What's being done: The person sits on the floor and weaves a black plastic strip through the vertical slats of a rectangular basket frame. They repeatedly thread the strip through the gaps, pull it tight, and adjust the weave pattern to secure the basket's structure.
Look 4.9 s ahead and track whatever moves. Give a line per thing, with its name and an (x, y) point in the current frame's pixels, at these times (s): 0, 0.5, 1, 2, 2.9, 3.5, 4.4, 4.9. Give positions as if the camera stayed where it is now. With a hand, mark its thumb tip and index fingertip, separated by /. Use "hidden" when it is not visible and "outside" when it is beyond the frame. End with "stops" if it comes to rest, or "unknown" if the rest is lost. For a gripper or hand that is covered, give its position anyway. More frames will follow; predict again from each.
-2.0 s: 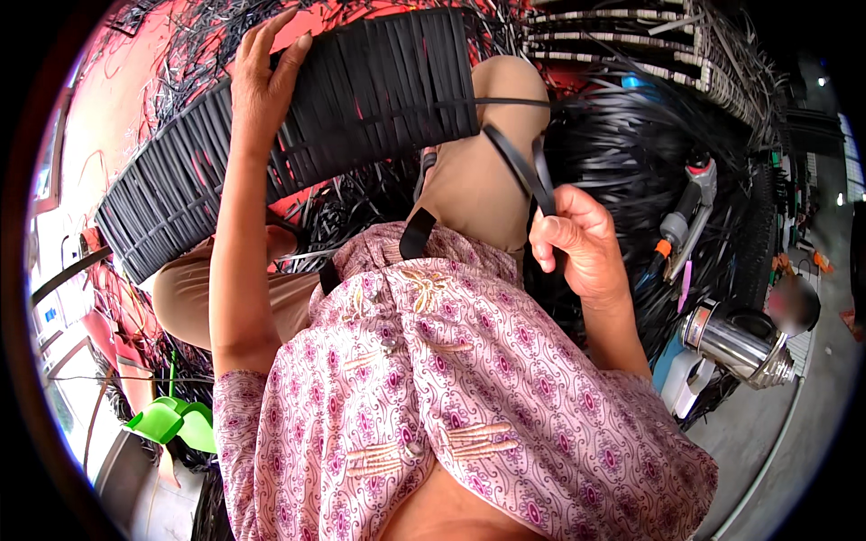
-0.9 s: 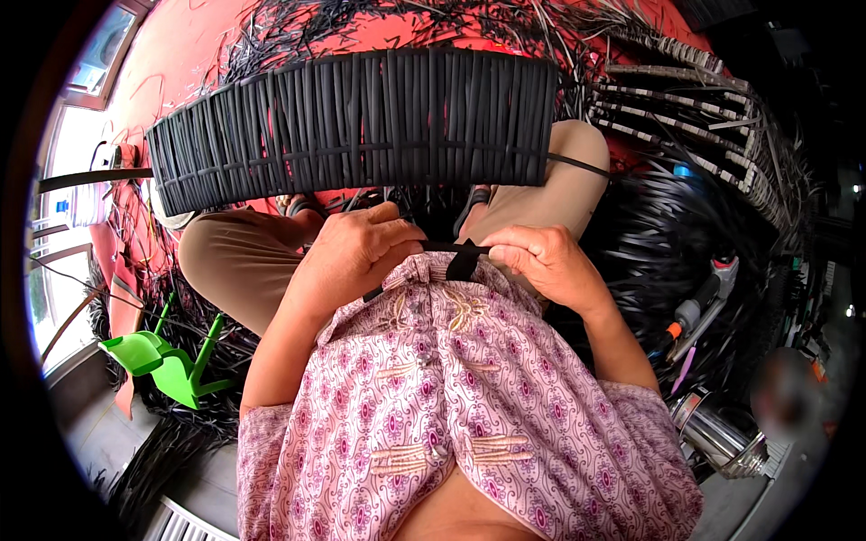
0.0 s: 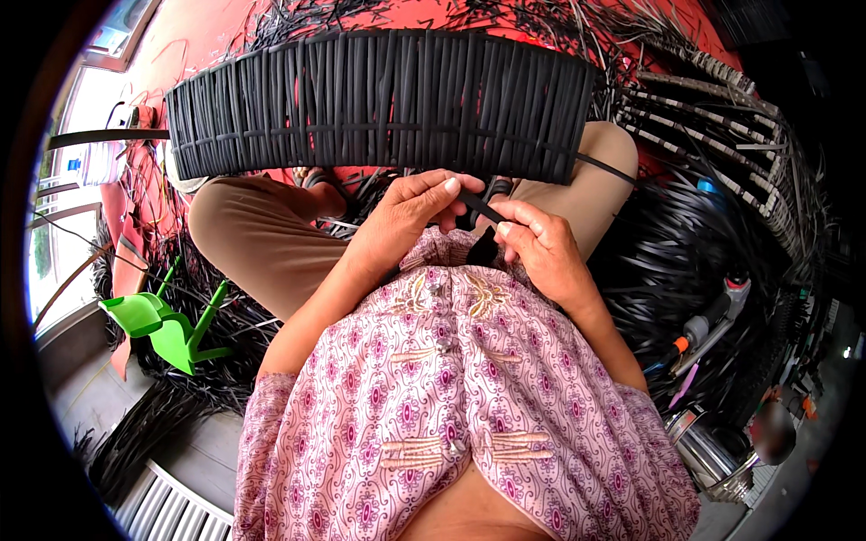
black woven basket frame: (386, 100) (386, 100) (386, 100) (386, 100) (379, 121) (382, 134) (391, 137) (389, 138)
black plastic strip: (479, 206) (485, 219) (477, 221) (476, 224) (565, 141) (556, 176) (537, 178) (529, 182)
left hand: (458, 182)/(476, 188) (454, 205)/(464, 184) (456, 216)/(462, 180) (462, 218)/(477, 197) (370, 196)/(382, 145) (507, 171)/(504, 157) (510, 172)/(502, 157) (516, 175)/(504, 161)
right hand: (500, 226)/(488, 212) (502, 208)/(491, 212) (491, 219)/(475, 237) (476, 237)/(486, 251) (560, 145)/(562, 165) (554, 191)/(552, 195) (540, 188)/(542, 180) (537, 192)/(539, 180)

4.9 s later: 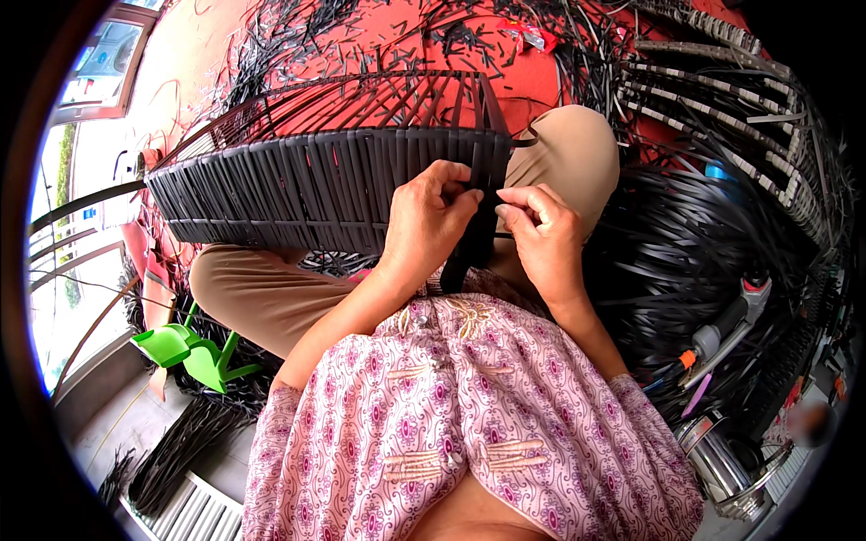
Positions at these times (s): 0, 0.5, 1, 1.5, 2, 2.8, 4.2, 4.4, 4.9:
black woven basket frame: (338, 179) (331, 179) (323, 178) (322, 178) (322, 179) (304, 175) (311, 170) (301, 171) (301, 171)
black plastic strip: (492, 199) (483, 197) (436, 226) (452, 177) (437, 186) (384, 226) (394, 186) (371, 193) (360, 180)
left hand: (477, 194)/(464, 180) (467, 201)/(458, 189) (424, 233)/(421, 225) (431, 180)/(417, 174) (425, 182)/(417, 168) (369, 229)/(366, 224) (381, 183)/(379, 178) (352, 195)/(348, 193) (339, 182)/(339, 174)
right hand: (503, 209)/(504, 195) (493, 204)/(491, 189) (440, 233)/(438, 214) (452, 194)/(456, 182) (447, 195)/(445, 180) (390, 227)/(385, 208) (396, 184)/(404, 180) (384, 195)/(389, 179) (367, 183)/(372, 180)

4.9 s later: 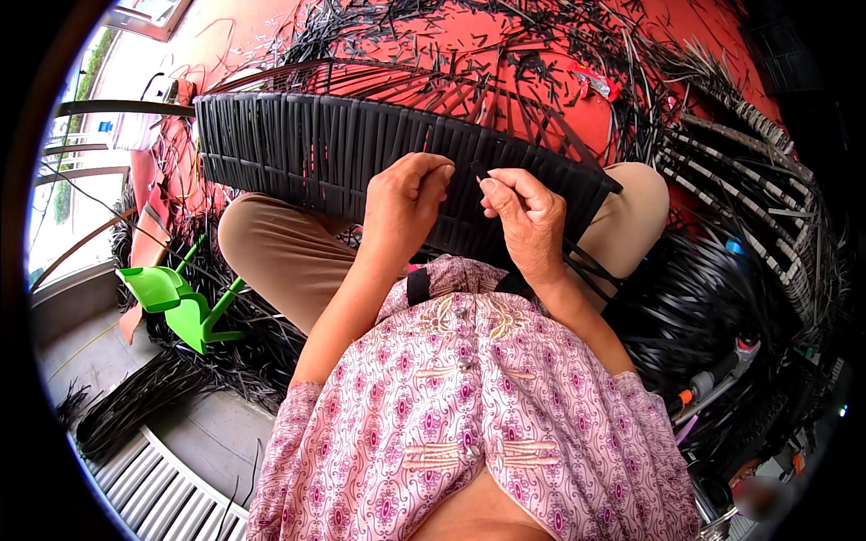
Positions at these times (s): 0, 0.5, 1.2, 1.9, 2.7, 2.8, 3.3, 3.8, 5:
black woven basket frame: (406, 146) (409, 145) (405, 146) (406, 147) (404, 147) (403, 144) (389, 137) stops
black plastic strip: (474, 177) (474, 167) (473, 165) (476, 163) (464, 174) (462, 173) (436, 176) (424, 162) (424, 158)
left hand: (447, 172)/(445, 164) (455, 169)/(449, 160) (456, 174)/(451, 164) (461, 172)/(447, 169) (456, 175)/(451, 166) (455, 175)/(451, 165) (423, 170)/(421, 168) (406, 161)/(403, 156) (416, 159)/(411, 145)
right hand: (483, 183)/(483, 181) (481, 175)/(484, 177) (480, 174)/(482, 176) (483, 169)/(482, 172) (471, 177)/(477, 180) (468, 177)/(473, 176) (451, 191)/(465, 176) (435, 172)/(435, 168) (430, 162)/(431, 155)

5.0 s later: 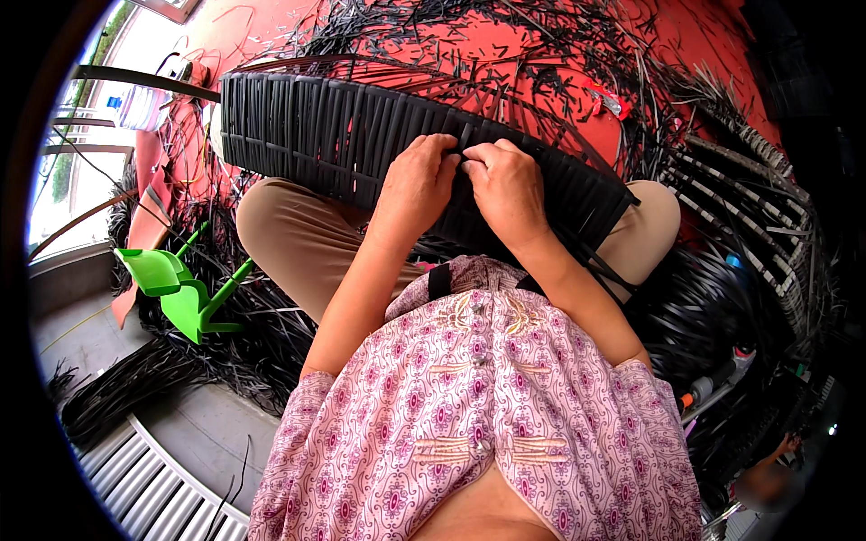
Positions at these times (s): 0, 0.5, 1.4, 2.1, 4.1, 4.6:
black woven basket frame: (430, 133) (427, 137) (427, 130) (422, 129) (389, 126) (383, 128)
black plastic strip: (461, 157) (436, 158) (433, 157) (423, 143) (390, 128) (383, 131)
left hand: (454, 157)/(449, 144) (422, 153)/(416, 155) (419, 137)/(408, 135) (408, 138)/(407, 132) (379, 128)/(373, 122) (372, 132)/(373, 121)
right hand: (468, 162)/(469, 155) (454, 169)/(460, 153) (439, 165)/(446, 159) (433, 147)/(441, 150) (399, 131)/(407, 132) (386, 130)/(396, 131)

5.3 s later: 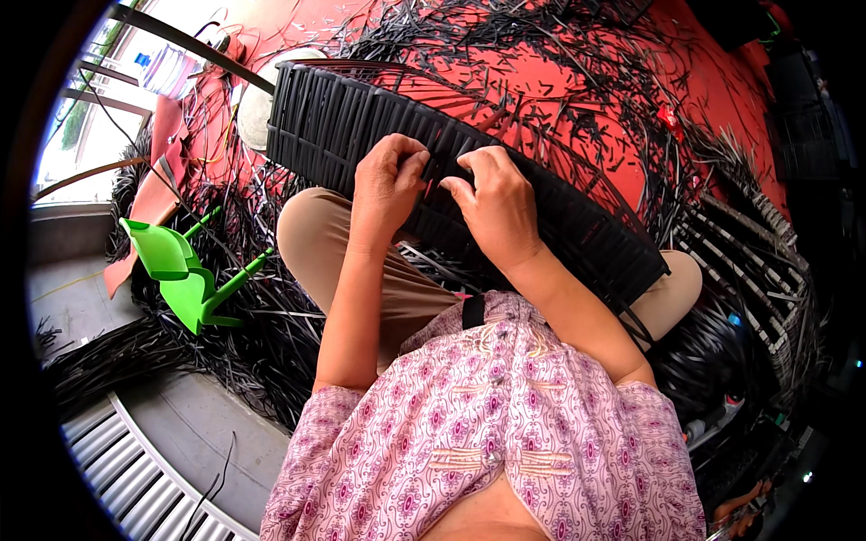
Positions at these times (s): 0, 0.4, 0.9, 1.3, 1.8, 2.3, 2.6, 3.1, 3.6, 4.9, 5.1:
black woven basket frame: (457, 160) (457, 160) (457, 154) (450, 156) (447, 153) (449, 154) (449, 154) (449, 154) (449, 150) (437, 151) (432, 152)
black plastic strip: (436, 168) (405, 166) (436, 146) (427, 145) (423, 140) (415, 145) (371, 134) (374, 148) (384, 141) (389, 130) (390, 127)
left hand: (423, 156)/(421, 157) (391, 161)/(392, 161) (419, 141)/(410, 135) (413, 139)/(413, 134) (413, 141)/(413, 134) (406, 138)/(407, 143) (350, 130)/(349, 133) (365, 124)/(366, 127) (386, 125)/(378, 124) (376, 121)/(377, 114) (381, 123)/(384, 117)
right hand: (450, 184)/(464, 169) (406, 179)/(412, 155) (440, 157)/(444, 149) (436, 151)/(440, 140) (431, 144)/(437, 143) (418, 151)/(428, 142) (385, 156)/(390, 126) (386, 154)/(391, 148) (394, 148)/(399, 144) (395, 130)/(404, 138) (394, 127)/(406, 138)

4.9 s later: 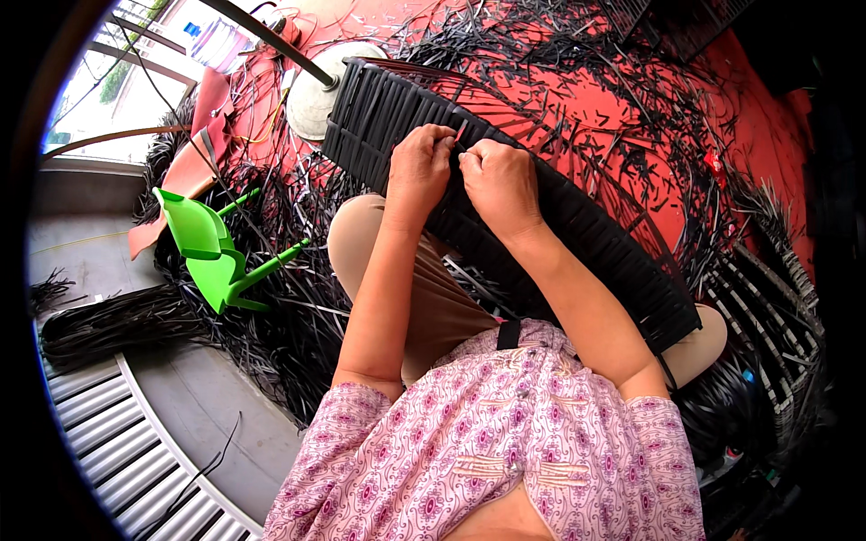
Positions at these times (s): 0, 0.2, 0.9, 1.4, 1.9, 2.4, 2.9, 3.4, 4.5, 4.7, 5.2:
black woven basket frame: (507, 183) (502, 182) (494, 184) (511, 209) (590, 211) (622, 273) (659, 271) (659, 271) (638, 259) (637, 262) (635, 265)
black plastic strip: (457, 150) (459, 147) (439, 142) (388, 124) (438, 114) (510, 242) (569, 292) (597, 326) (608, 258) (607, 251) (600, 242)
left hand: (445, 139)/(446, 131) (450, 141)/(453, 134) (422, 130)/(424, 133) (341, 99)/(343, 100) (384, 95)/(385, 102) (471, 234)/(469, 232) (535, 293)/(541, 289) (587, 330)/(592, 322) (589, 246)/(584, 226) stops
right hand: (465, 152)/(472, 160) (464, 149)/(474, 161) (450, 176)/(461, 152) (707, 296)/(726, 297) (764, 268)/(742, 261) (775, 282)/(779, 294) (626, 292)/(637, 253) (595, 339)/(598, 318) (617, 262)/(619, 261) (615, 256)/(616, 257) (610, 248)/(609, 256)

